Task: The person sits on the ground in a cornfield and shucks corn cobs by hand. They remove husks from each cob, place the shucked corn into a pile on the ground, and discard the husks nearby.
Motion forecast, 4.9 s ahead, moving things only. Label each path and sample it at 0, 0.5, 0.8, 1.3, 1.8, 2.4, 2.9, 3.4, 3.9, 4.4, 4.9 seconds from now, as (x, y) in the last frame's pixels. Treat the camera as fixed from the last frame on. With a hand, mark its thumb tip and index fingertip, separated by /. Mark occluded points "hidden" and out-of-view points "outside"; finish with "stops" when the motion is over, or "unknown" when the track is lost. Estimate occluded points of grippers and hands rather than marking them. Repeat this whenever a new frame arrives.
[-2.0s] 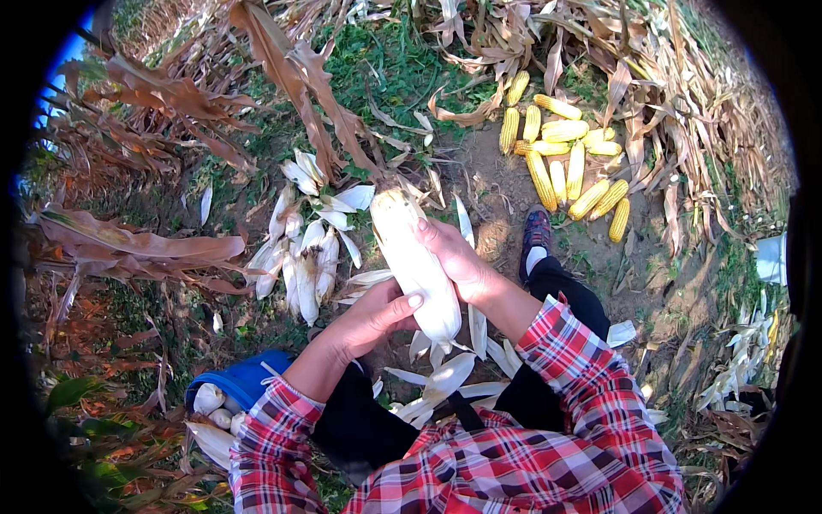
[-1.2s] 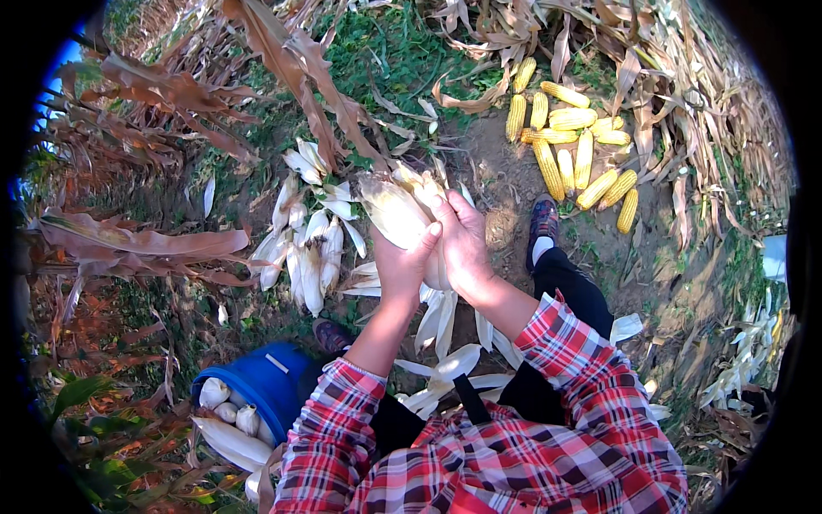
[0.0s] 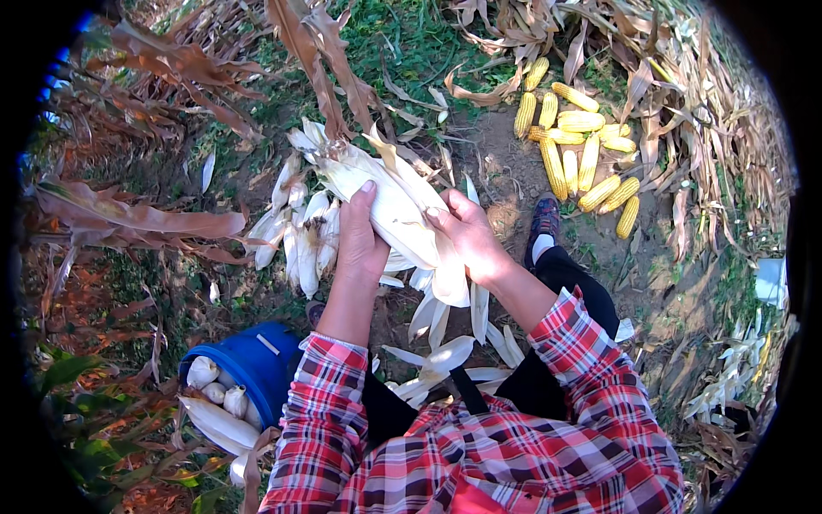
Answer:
corn cob: (380, 206) (365, 195) (304, 186) (375, 198) (390, 179) (418, 218) (372, 219) (382, 207) (395, 221) (418, 227) (425, 234)
bunch of outer corn husks: (430, 218) (421, 230) (386, 312) (361, 323) hidden hidden hidden hidden hidden hidden hidden
broad pale corn husks: hidden hidden hidden hidden hidden hidden (359, 310) (443, 170) (400, 182) (468, 163) (460, 161)
left hand: (366, 182)/(374, 169) (364, 189)/(384, 192) (308, 181)/(325, 186) (374, 192)/(384, 200) (378, 187)/(393, 184) (397, 208)/(420, 203) (364, 192)/(392, 205) (384, 194)/(411, 200) (399, 196)/(421, 206) (430, 224)/(434, 220) (442, 238)/(440, 226)
right hand: (429, 209)/(423, 204) (427, 201)/(414, 210) (394, 316)/(405, 310) (386, 317)/(399, 313) (434, 218)/(435, 199) (432, 199)/(421, 199) (398, 297)/(385, 264) (439, 215)/(437, 237) (430, 218)/(435, 248) (454, 189)/(445, 191) (444, 200)/(433, 193)

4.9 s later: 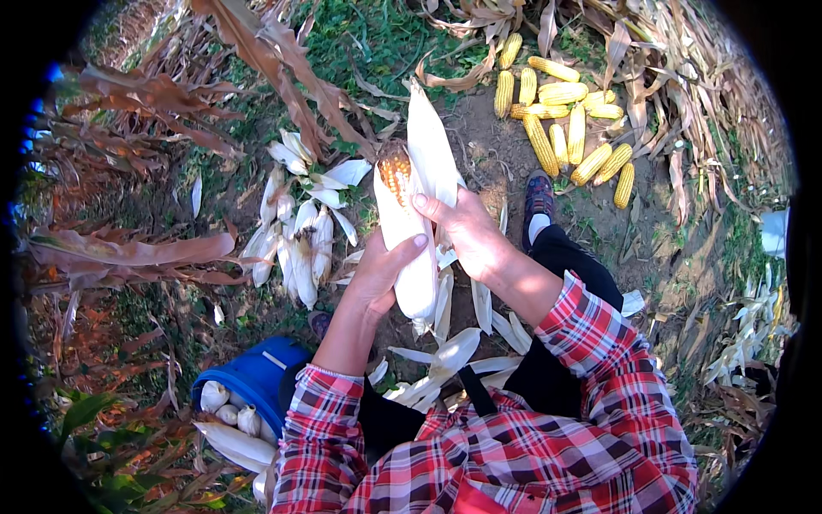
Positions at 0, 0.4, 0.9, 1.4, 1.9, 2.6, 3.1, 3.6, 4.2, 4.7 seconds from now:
corn cob: (406, 234) (408, 236) (402, 241) (402, 241) (403, 241) (400, 240) (388, 234) (344, 225) (349, 226) (364, 232)
broad pale corn husks: (432, 152) (434, 149) (427, 149) (425, 150) (425, 150) (424, 151) (432, 150) (373, 196) (381, 190) (375, 204)
left hand: (423, 236)/(422, 222) (423, 232)/(424, 217) (408, 225)/(407, 210) (409, 225)/(410, 210) (408, 223)/(409, 210) (401, 221)/(407, 210) (381, 212)/(388, 207) (330, 204)/(338, 196) (329, 204)/(343, 198) (333, 208)/(353, 203)
right hand: (420, 196)/(409, 189) (423, 198)/(412, 188) (419, 200)/(408, 195) (419, 203)/(406, 197) (420, 203)/(407, 196) (420, 201)/(408, 195) (428, 191)/(416, 186) (385, 254)/(387, 216) (392, 239)/(393, 212) (401, 235)/(393, 210)

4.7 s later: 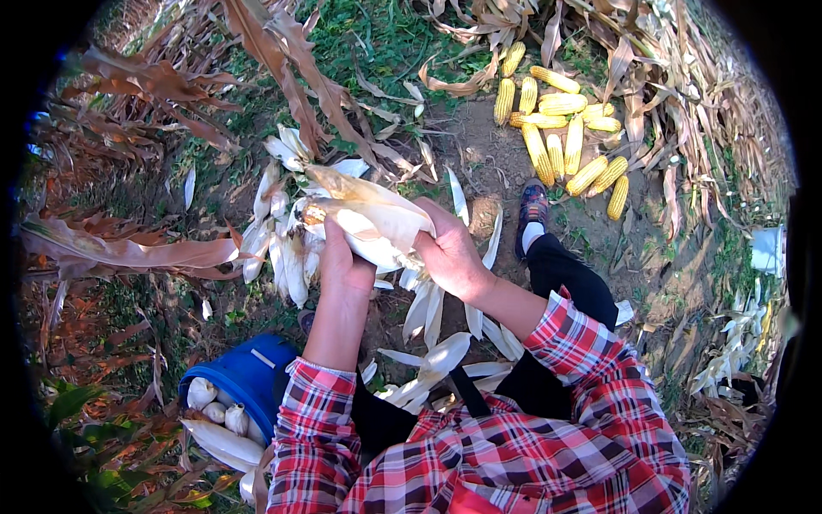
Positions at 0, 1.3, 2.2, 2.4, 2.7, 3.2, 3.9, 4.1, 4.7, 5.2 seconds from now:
corn cob: (360, 234) (402, 228) (442, 252) (417, 241) (403, 238) (409, 237) (423, 255) (425, 257) (413, 251) (409, 249)
broad pale corn husks: (379, 208) (453, 327) hidden hidden hidden hidden hidden hidden hidden hidden
left hand: (330, 209)/(350, 205) (415, 236)/(402, 213) (418, 244)/(434, 242) (385, 236)/(405, 228) (377, 230)/(392, 222) (385, 223)/(398, 212) (413, 233)/(430, 230) (420, 230)/(437, 224) (424, 229)/(416, 209) (425, 231)/(414, 211)
right hand: (399, 239)/(393, 214) (432, 253)/(438, 210) (488, 154)/(477, 173) (459, 207)/(463, 202) (429, 199)/(423, 194) (430, 202)/(432, 209) (430, 193)/(403, 210) (426, 191)/(414, 200) (398, 203)/(395, 199) (402, 200)/(399, 198)

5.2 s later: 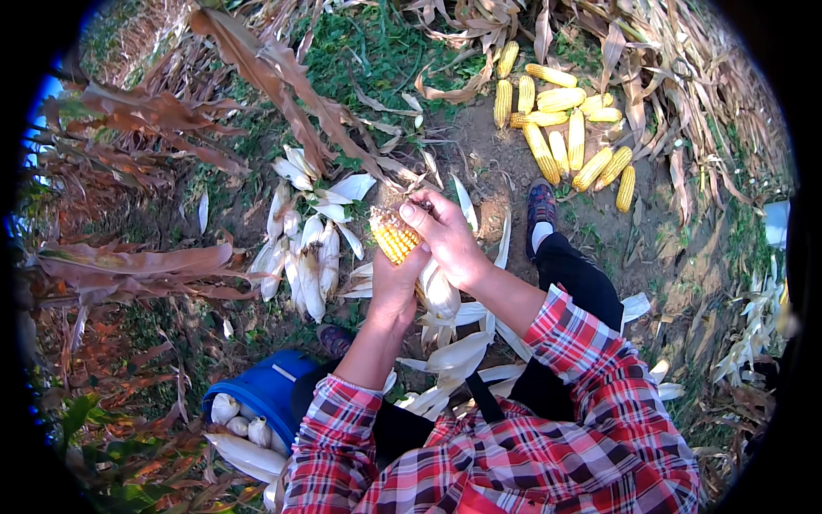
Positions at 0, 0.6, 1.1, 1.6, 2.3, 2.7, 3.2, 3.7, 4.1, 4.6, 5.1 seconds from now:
corn cob: (414, 261) (412, 267) (414, 262) (349, 254) (371, 256) (411, 284) (399, 288) (408, 311) (411, 330) stops
bunch of inner corn husks: hidden hidden hidden (428, 301) (503, 270) (497, 216) (407, 162) (419, 201) (402, 241) (384, 247) (395, 245)
left hand: (427, 242)/(417, 223) (421, 242)/(415, 222) (425, 237)/(417, 217) (304, 213)/(319, 216) (326, 225)/(332, 225) (423, 289)/(397, 234) (403, 267)/(410, 256) (425, 289)/(427, 273) (430, 296)/(432, 292) (431, 297)/(431, 292) (441, 288)/(426, 264)
right hand: (403, 214)/(401, 212) (399, 229)/(402, 222) (432, 195)/(429, 202) (410, 275)/(424, 275) (399, 290)/(402, 242) (426, 285)/(417, 270) (449, 205)/(438, 174) (443, 241)/(428, 227) (427, 262)/(425, 254) (423, 259)/(422, 253) (428, 277)/(396, 253)

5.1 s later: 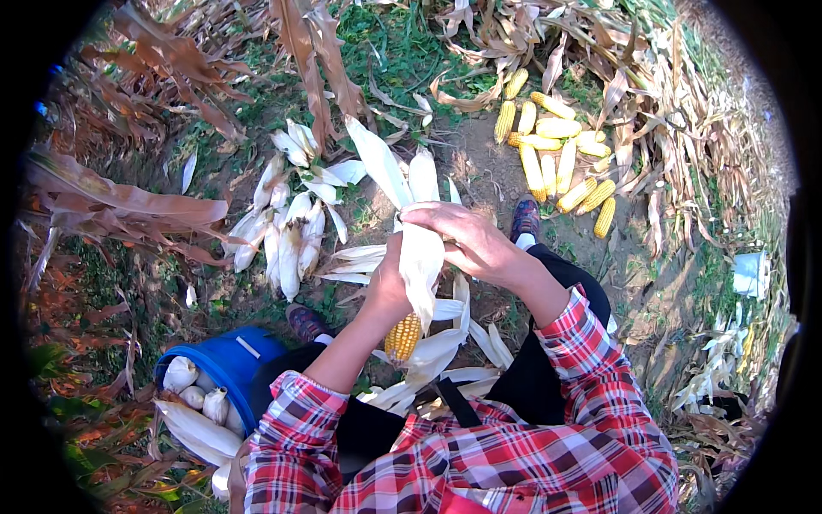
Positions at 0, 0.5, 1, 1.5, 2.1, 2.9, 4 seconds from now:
corn cob: (406, 308) (452, 265) (441, 261) (458, 259) (457, 276) (385, 245) hidden
narrow corn husk strip: hidden (516, 124) (498, 164) hidden hidden (484, 253) (484, 253)
bunch of inner corn husks: (411, 212) (377, 188) (366, 204) (424, 190) (438, 177) (434, 359) hidden
left hand: (441, 266)/(428, 243) (446, 290)/(443, 248) (433, 316)/(426, 275) (459, 305)/(443, 260) (464, 315)/(456, 269) (361, 229)/(360, 221) (447, 287)/(440, 276)
right hand: (436, 249)/(413, 218) (464, 170)/(469, 179) (476, 205)/(450, 198) (436, 191)/(433, 174) (460, 158)/(449, 180) (443, 330)/(448, 298) (520, 181)/(516, 180)

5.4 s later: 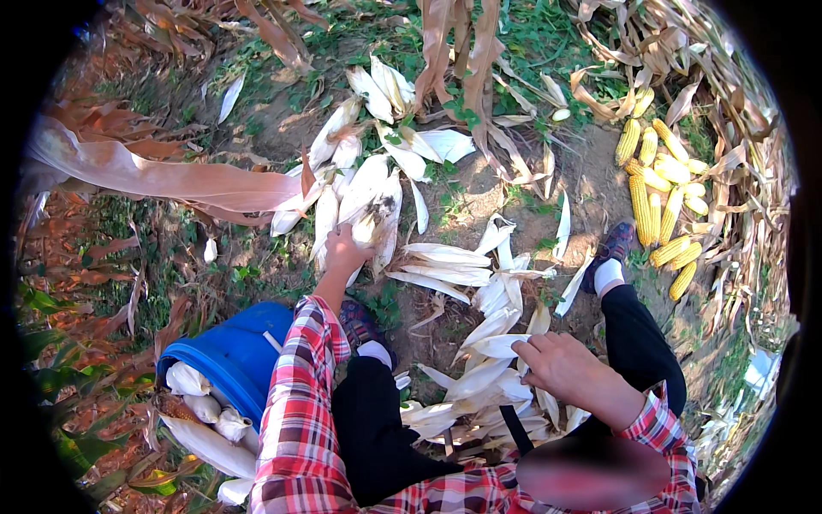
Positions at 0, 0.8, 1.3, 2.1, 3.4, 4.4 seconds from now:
corn cob in pale husk: (372, 224) (538, 310) (527, 279) (500, 249) (635, 207) (448, 232)
tan corn husks: hidden hidden (613, 228) (529, 426) hidden hidden
left hand: (369, 253)/(346, 228) (514, 236)/(529, 230) (527, 232)/(508, 218) (502, 205)/(473, 175) (582, 291)/(565, 299) (451, 200)/(466, 196)
right hand: (527, 381)/(520, 348) (554, 298)/(523, 263) (613, 235)/(584, 250) (541, 447)/(508, 398) (650, 198)/(613, 188) (619, 285)/(611, 214)

